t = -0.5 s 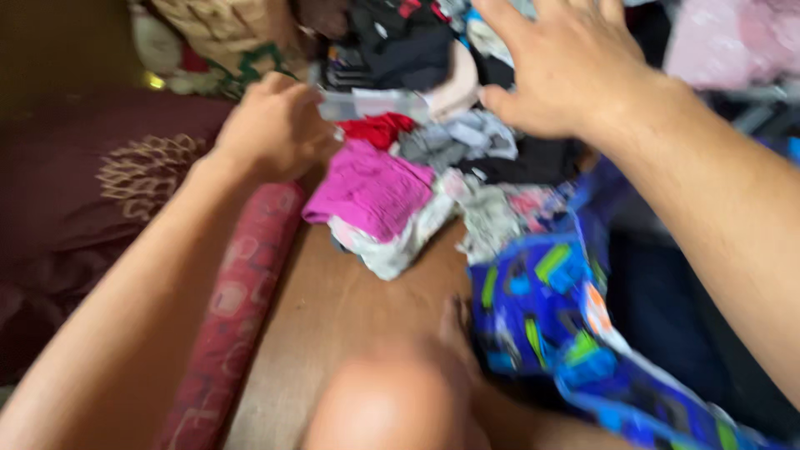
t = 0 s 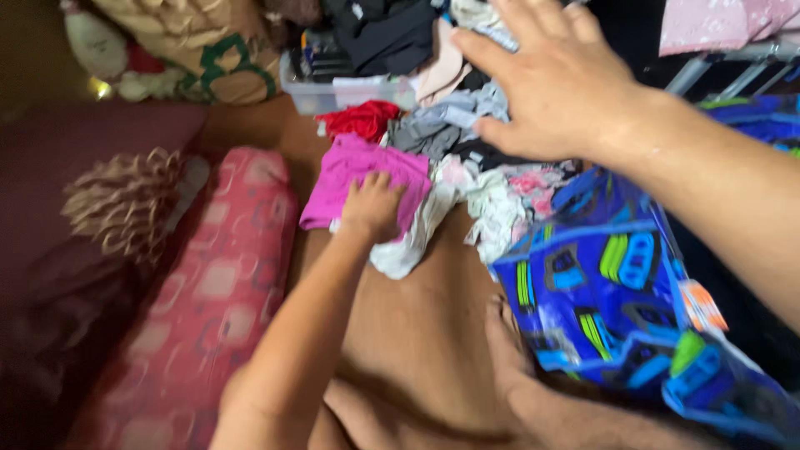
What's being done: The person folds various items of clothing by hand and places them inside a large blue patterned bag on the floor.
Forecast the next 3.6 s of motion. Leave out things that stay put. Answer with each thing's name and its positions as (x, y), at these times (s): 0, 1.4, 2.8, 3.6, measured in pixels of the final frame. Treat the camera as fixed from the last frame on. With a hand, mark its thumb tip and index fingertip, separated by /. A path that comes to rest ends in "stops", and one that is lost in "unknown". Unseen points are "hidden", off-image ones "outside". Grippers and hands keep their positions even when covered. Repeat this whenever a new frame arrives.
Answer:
bright pink shorts: (362, 188) (436, 78) (490, 158) (467, 152)
left hand: (392, 221)/(402, 185) (445, 108)/(409, 34) (398, 63)/(419, 66) (462, 10)/outside
right hand: (484, 130)/(461, 35) (469, 2)/(448, 18) (521, 38)/(519, 28) (526, 54)/(491, 54)

